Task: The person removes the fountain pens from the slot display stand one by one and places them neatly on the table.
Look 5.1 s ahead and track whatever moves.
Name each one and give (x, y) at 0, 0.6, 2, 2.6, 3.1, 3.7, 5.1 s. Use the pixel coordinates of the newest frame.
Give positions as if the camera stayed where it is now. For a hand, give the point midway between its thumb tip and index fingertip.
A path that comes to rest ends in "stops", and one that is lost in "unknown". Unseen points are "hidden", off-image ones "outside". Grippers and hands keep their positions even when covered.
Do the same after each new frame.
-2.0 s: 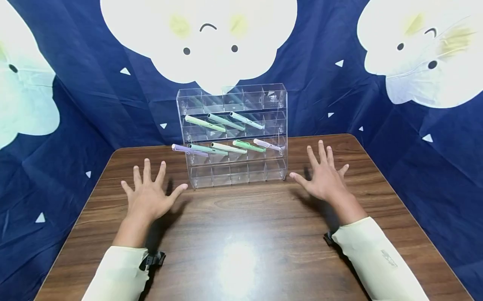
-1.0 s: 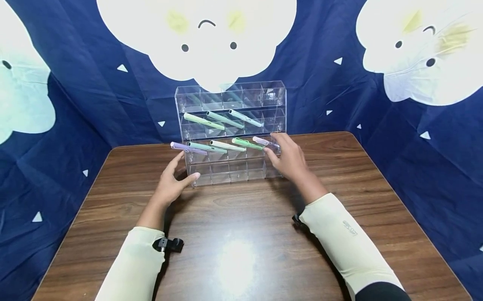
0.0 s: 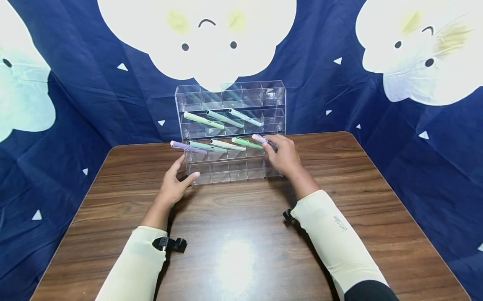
pale pink fountain pen: (264, 141) (266, 136) (252, 157) (242, 189) (226, 205) (216, 214) (202, 218)
right hand: (257, 140) (259, 135) (245, 154) (226, 174) (212, 191) (202, 200) (189, 206)

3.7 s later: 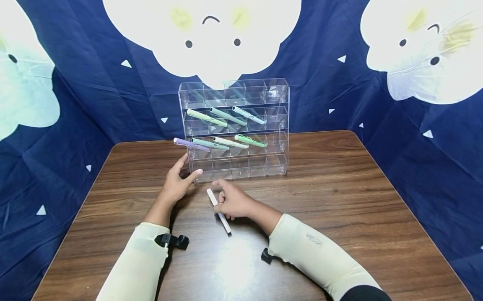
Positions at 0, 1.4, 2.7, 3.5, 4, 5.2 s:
pale pink fountain pen: (219, 212) (204, 215) stops
right hand: (205, 197) (191, 203) (211, 182) (238, 147) (241, 141) (238, 138)

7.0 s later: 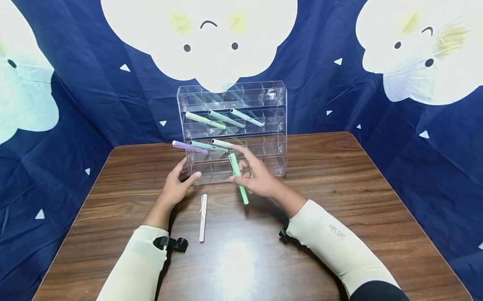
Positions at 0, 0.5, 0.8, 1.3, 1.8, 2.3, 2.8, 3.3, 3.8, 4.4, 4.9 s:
bright green fountain pen: (239, 178) (230, 192) (228, 201) (219, 213) (215, 215) stops
right hand: (223, 163) (216, 179) (213, 187) (206, 199) (201, 203) (200, 203) (199, 201) (201, 196) (207, 183) (217, 151) (217, 144)

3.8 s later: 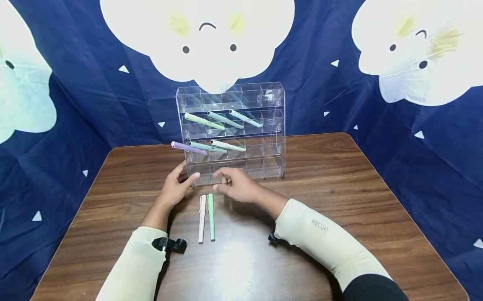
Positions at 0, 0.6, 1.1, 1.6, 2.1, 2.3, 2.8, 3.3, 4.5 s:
cream fountain pen: (228, 146) (228, 146) (227, 146) (227, 146) (228, 145) (229, 142) (226, 139) (220, 152) (220, 195)
right hand: (206, 183) (216, 152) (216, 144) (216, 144) (218, 143) (218, 141) (215, 137) (209, 151) (211, 180)

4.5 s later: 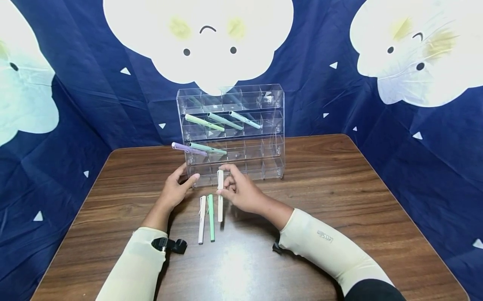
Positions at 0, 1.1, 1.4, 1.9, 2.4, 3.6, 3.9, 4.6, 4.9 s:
cream fountain pen: (220, 196) (220, 214) stops
right hand: (211, 181) (210, 202) (209, 204) (208, 204) (207, 197) (200, 151) (197, 148) (194, 146) (195, 143)

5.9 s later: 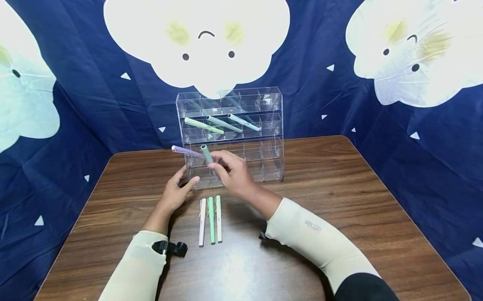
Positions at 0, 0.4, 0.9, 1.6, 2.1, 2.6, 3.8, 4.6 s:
teal fountain pen: (211, 161) (219, 183) (225, 202) (227, 216) stops
right hand: (201, 161) (208, 167) (214, 188) (217, 203) (215, 206) (215, 206) (203, 182) (184, 152)

